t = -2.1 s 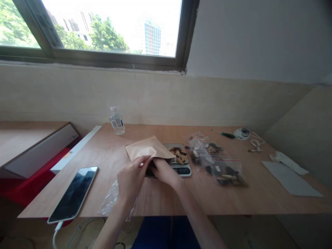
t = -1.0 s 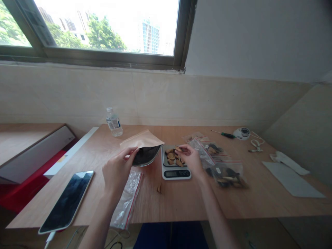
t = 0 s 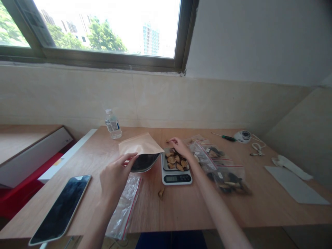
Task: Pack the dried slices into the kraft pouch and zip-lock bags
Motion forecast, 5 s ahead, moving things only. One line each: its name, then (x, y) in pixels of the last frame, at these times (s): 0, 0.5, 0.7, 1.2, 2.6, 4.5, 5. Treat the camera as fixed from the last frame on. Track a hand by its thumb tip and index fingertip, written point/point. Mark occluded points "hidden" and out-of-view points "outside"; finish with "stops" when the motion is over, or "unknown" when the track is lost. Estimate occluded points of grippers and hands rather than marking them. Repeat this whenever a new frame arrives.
kraft paper pouch with red label: (141, 150) (141, 150) (141, 151) (140, 150) (139, 152) (142, 167) (141, 168)
left hand: (134, 157)/(134, 155) (135, 159)/(136, 157) (135, 158)/(135, 156) (133, 158)/(133, 156) (133, 159)/(132, 157) (147, 185)/(148, 179) (150, 186)/(151, 183)
right hand: (171, 141)/(169, 141) (165, 142)/(165, 142) (170, 143)/(166, 142) (159, 179)/(154, 179) (161, 202)/(152, 205) (134, 187)/(134, 174) unknown

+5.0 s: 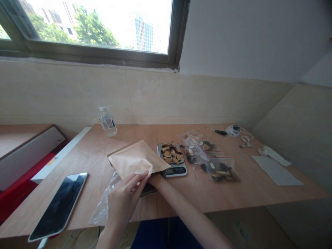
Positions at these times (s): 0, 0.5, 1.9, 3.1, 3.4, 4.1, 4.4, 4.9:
kraft paper pouch with red label: (138, 162) (135, 157) (124, 143) stops
clear zip-lock bag with red seal: (107, 199) (107, 199) (118, 193) (150, 186) (154, 184) (157, 175) stops
handful of dried slices: (173, 157) (173, 157) (173, 157) (173, 157) (173, 157) (177, 153) (179, 148) (156, 167)
left hand: (147, 178)/(148, 175) (137, 173)/(137, 168) (130, 193)/(132, 187) (134, 184)/(130, 185) (141, 177)/(138, 179) (147, 167)/(144, 171) (147, 167)/(144, 171) (145, 168)/(143, 171)

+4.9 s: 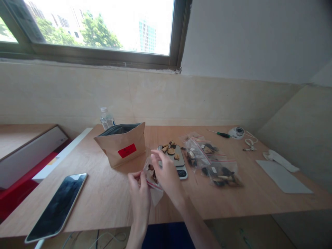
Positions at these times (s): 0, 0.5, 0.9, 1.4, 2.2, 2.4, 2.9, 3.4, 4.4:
clear zip-lock bag with red seal: (154, 180) (155, 179) (156, 178) (159, 174) (156, 174) (157, 176) (157, 177) (155, 178) (148, 181)
handful of dried slices: (154, 172) (155, 177) (156, 181) hidden hidden hidden hidden hidden hidden
handful of dried slices: (170, 150) (168, 152) (173, 152) (156, 165) (155, 170) (156, 172) (157, 173) (154, 174) hidden
right hand: (153, 155)/(150, 153) (164, 155)/(166, 148) (172, 152)/(171, 151) (160, 150)/(158, 148) (182, 156)/(181, 158) (185, 154)/(184, 158) (180, 158)/(174, 157) (190, 171)/(184, 169) (161, 144)/(163, 144)

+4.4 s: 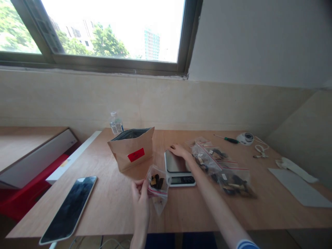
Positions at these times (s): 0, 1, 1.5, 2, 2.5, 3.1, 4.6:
clear zip-lock bag with red seal: (157, 187) (163, 186) (160, 183) (160, 184) (161, 182) (171, 191) (177, 196)
left hand: (149, 179)/(145, 183) (153, 178)/(150, 181) (151, 176)/(147, 180) (151, 178)/(147, 182) (151, 181)/(148, 183) (155, 183)/(153, 176) (161, 183)/(161, 181)
right hand: (168, 148)/(170, 148) (173, 144)/(171, 144) (169, 144)/(167, 143) (164, 142)/(163, 141) (180, 183)/(178, 171) (189, 184)/(181, 183) (199, 183)/(194, 184)

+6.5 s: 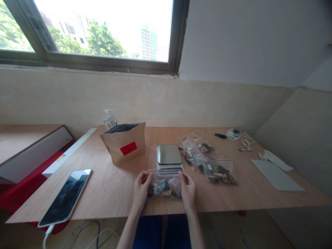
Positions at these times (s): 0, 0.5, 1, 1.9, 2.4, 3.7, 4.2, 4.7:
clear zip-lock bag with red seal: (165, 185) (164, 186) (166, 187) (164, 188) (165, 189) (175, 186) (192, 157) (192, 156)
smartphone in a light case: (66, 197) (66, 197) (66, 197) (66, 197) (66, 197) (66, 197) (71, 191) (70, 195)
left hand: (153, 174)/(153, 176) (156, 175)/(157, 175) (156, 176)/(158, 175) (156, 177)/(158, 179) (154, 176)/(160, 176) (130, 178)/(135, 173) (88, 183)/(62, 187) unknown
right hand: (181, 172)/(179, 173) (176, 175)/(174, 174) (176, 173)/(176, 168) (163, 175)/(162, 179) (170, 176)/(168, 180) (187, 175)/(183, 180) (200, 166)/(203, 162) (200, 167)/(203, 163)

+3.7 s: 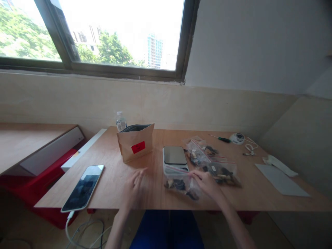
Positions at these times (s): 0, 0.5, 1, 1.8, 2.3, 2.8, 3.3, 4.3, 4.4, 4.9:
clear zip-lock bag with red seal: (181, 183) (197, 158) (197, 158) (197, 158) (198, 157) (197, 156) (197, 157) (197, 159) (198, 160) (155, 167)
smartphone in a light case: (84, 187) (86, 183) (86, 187) (86, 193) (86, 193) (86, 193) (86, 191) (85, 203) stops
left hand: (141, 173)/(144, 169) (101, 177)/(78, 179) unknown
right hand: (192, 173)/(188, 178) (204, 167)/(207, 164) (204, 168)/(207, 165) (204, 168)/(207, 165) (204, 167)/(207, 165) (203, 168)/(205, 164) (203, 168)/(206, 165) (204, 165)/(206, 165) (206, 163)/(207, 164) (167, 169)/(165, 171)

